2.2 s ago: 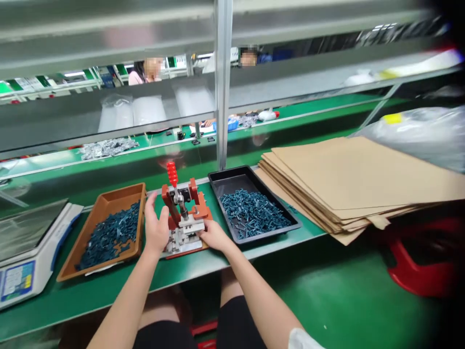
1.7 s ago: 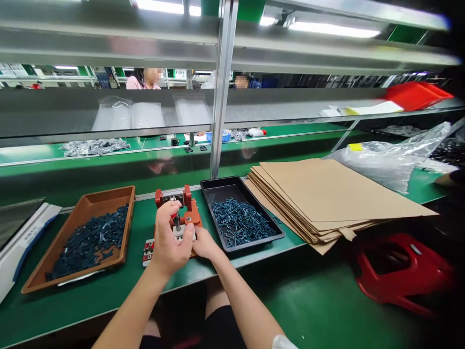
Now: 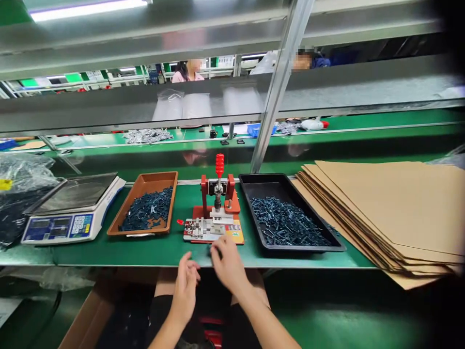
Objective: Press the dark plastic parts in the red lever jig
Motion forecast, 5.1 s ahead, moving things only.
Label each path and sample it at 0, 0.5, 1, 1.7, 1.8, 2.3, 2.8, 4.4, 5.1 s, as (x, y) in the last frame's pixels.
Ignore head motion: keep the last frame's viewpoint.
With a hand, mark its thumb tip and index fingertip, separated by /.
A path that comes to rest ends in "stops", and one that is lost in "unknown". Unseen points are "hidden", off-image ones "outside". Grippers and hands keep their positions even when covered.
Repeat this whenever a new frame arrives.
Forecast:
red jig lever handle: (219, 165) (219, 165) (219, 165) (219, 165) (219, 165) (219, 165) (219, 165) (219, 165) (227, 196)
metal sliding fixture with small red toggle: (202, 229) (202, 229) (202, 229) (202, 229) (202, 229) (202, 229) (202, 229) (213, 226) (198, 229)
small dark plastic part: hidden hidden hidden (234, 229) (232, 229) (233, 230) (224, 228) hidden hidden
left hand: (192, 265)/(190, 253) (131, 298)/(128, 297) (160, 225)/(156, 225) (169, 210)/(175, 204) (186, 216)/(192, 210) (213, 224)/(215, 225) (218, 231)/(217, 226) (202, 203)/(201, 194) (240, 199)/(238, 188)
right hand: (212, 249)/(208, 249) (265, 226)/(257, 223) (264, 222)/(258, 220) (236, 234)/(230, 234) (236, 234)/(229, 230) (236, 233)/(230, 229) (227, 227)/(224, 225) (225, 224)/(221, 223) (226, 226)/(219, 218)

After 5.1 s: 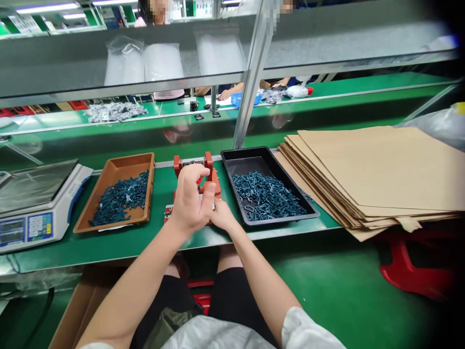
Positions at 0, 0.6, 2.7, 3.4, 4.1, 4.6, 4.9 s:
red jig lever handle: (198, 180) (189, 141) stops
metal sliding fixture with small red toggle: (179, 214) (193, 210) (187, 215) stops
small dark plastic part: hidden hidden hidden (210, 219) (210, 208) (200, 211) (200, 211)
left hand: (211, 184)/(208, 170) (179, 198)/(173, 187) (133, 202)/(132, 201) (188, 212)/(191, 211) (198, 212)/(197, 208) (199, 216)/(198, 209) (198, 216)/(198, 210)
right hand: (207, 208)/(200, 200) (209, 209)/(201, 207) (246, 198)/(240, 197) (212, 217)/(209, 221) (214, 210)/(210, 208) (203, 210)/(197, 208) (203, 209)/(197, 209)

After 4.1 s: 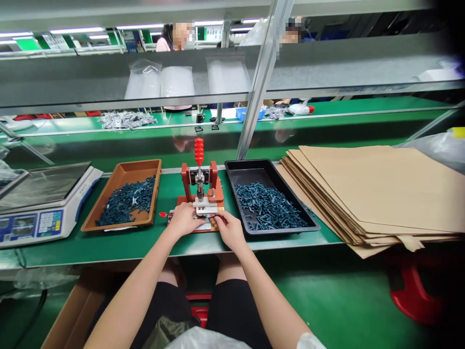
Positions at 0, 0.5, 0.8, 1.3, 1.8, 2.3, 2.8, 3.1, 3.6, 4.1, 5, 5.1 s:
metal sliding fixture with small red toggle: (190, 221) (190, 221) (190, 221) (187, 219) (198, 213) (197, 220) (196, 216) (196, 219) (186, 218) (188, 221) stops
small dark plastic part: (213, 215) (203, 218) (202, 218) (204, 218) hidden hidden hidden hidden hidden hidden hidden hidden
left hand: (201, 218)/(200, 215) (201, 223)/(200, 216) (200, 223)/(200, 217) (174, 208)/(173, 202) (187, 201)/(185, 190) (214, 167)/(202, 138) (207, 159)/(207, 142) (185, 192)/(174, 173) (168, 210)/(166, 205) (147, 277)/(151, 277) (144, 214)/(143, 208) (140, 215)/(142, 211)
right hand: (216, 217)/(212, 216) (206, 216)/(200, 215) (205, 216)/(200, 215) (206, 216)/(198, 211) (209, 214)/(204, 211) (209, 215)/(203, 211) (210, 215)/(203, 213) (208, 218)/(200, 210) (209, 214)/(204, 209) (237, 227)/(229, 225) (249, 209)/(245, 209) (225, 230)/(221, 231)

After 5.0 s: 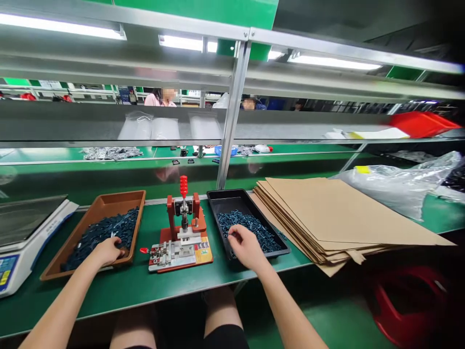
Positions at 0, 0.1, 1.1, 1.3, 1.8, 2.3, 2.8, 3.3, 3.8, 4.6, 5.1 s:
red jig lever handle: (184, 186) (184, 186) (184, 186) (184, 186) (184, 186) (184, 186) (184, 186) (184, 186) (184, 186) (188, 214) (191, 217)
metal sliding fixture with small red toggle: (170, 255) (170, 255) (170, 255) (170, 255) (170, 255) (170, 255) (170, 255) (170, 255) (185, 245) (167, 256) (167, 254)
small dark plastic part: hidden hidden (199, 247) (198, 247) (196, 246) (188, 248) (188, 250) (187, 250) hidden hidden hidden
left hand: (121, 251)/(121, 245) (116, 253)/(120, 248) (178, 246)/(180, 249) (181, 247)/(183, 249) (182, 247)/(183, 243) (183, 257)/(185, 251) (184, 256)/(185, 250) (182, 256)/(185, 250) (175, 235)/(171, 221) (204, 225)/(196, 204) (203, 222)/(199, 211)
right hand: (230, 237)/(226, 236) (209, 260)/(206, 262) (202, 249)/(200, 248) (201, 249)/(199, 248) (197, 247)/(195, 248) (194, 246)/(189, 244) (189, 249)/(183, 247) (190, 248)/(183, 244) (193, 246)/(187, 240) (194, 247)/(188, 243) (193, 246)/(189, 244)

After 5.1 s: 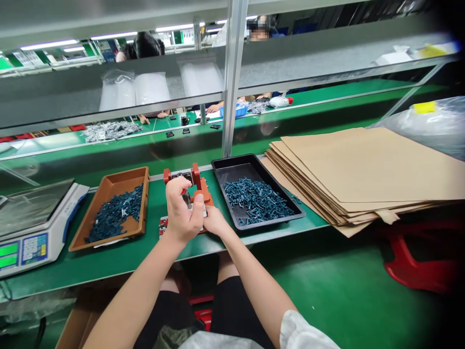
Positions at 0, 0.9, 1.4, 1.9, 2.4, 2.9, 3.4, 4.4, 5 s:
red jig lever handle: (185, 193) (174, 159) stops
metal sliding fixture with small red toggle: (174, 226) (185, 221) (176, 227) (180, 225) stops
small dark plastic part: hidden hidden (159, 238) (178, 270) hidden hidden hidden hidden hidden
left hand: (198, 197)/(191, 185) (171, 213)/(173, 212) (163, 231)/(157, 223) (177, 275)/(181, 263) (115, 327)/(114, 322) (122, 224)/(118, 220) (126, 229)/(124, 225) (124, 223)/(120, 221) (123, 226)/(125, 225)
right hand: (200, 217)/(195, 216) (198, 219)/(193, 215) (197, 217)/(189, 209) (184, 271)/(177, 274) (230, 215)/(226, 213) unknown

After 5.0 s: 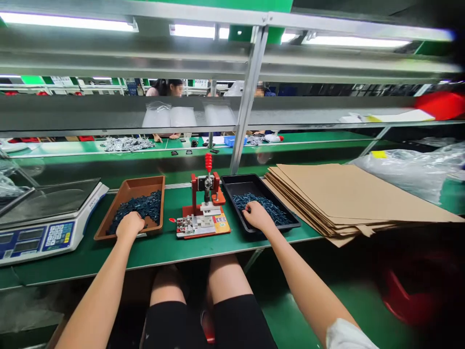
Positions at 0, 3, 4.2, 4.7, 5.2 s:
left hand: (141, 222)/(142, 222) outside unknown
right hand: (244, 210)/(246, 212) (184, 290)/(182, 294) outside outside outside/(171, 337)

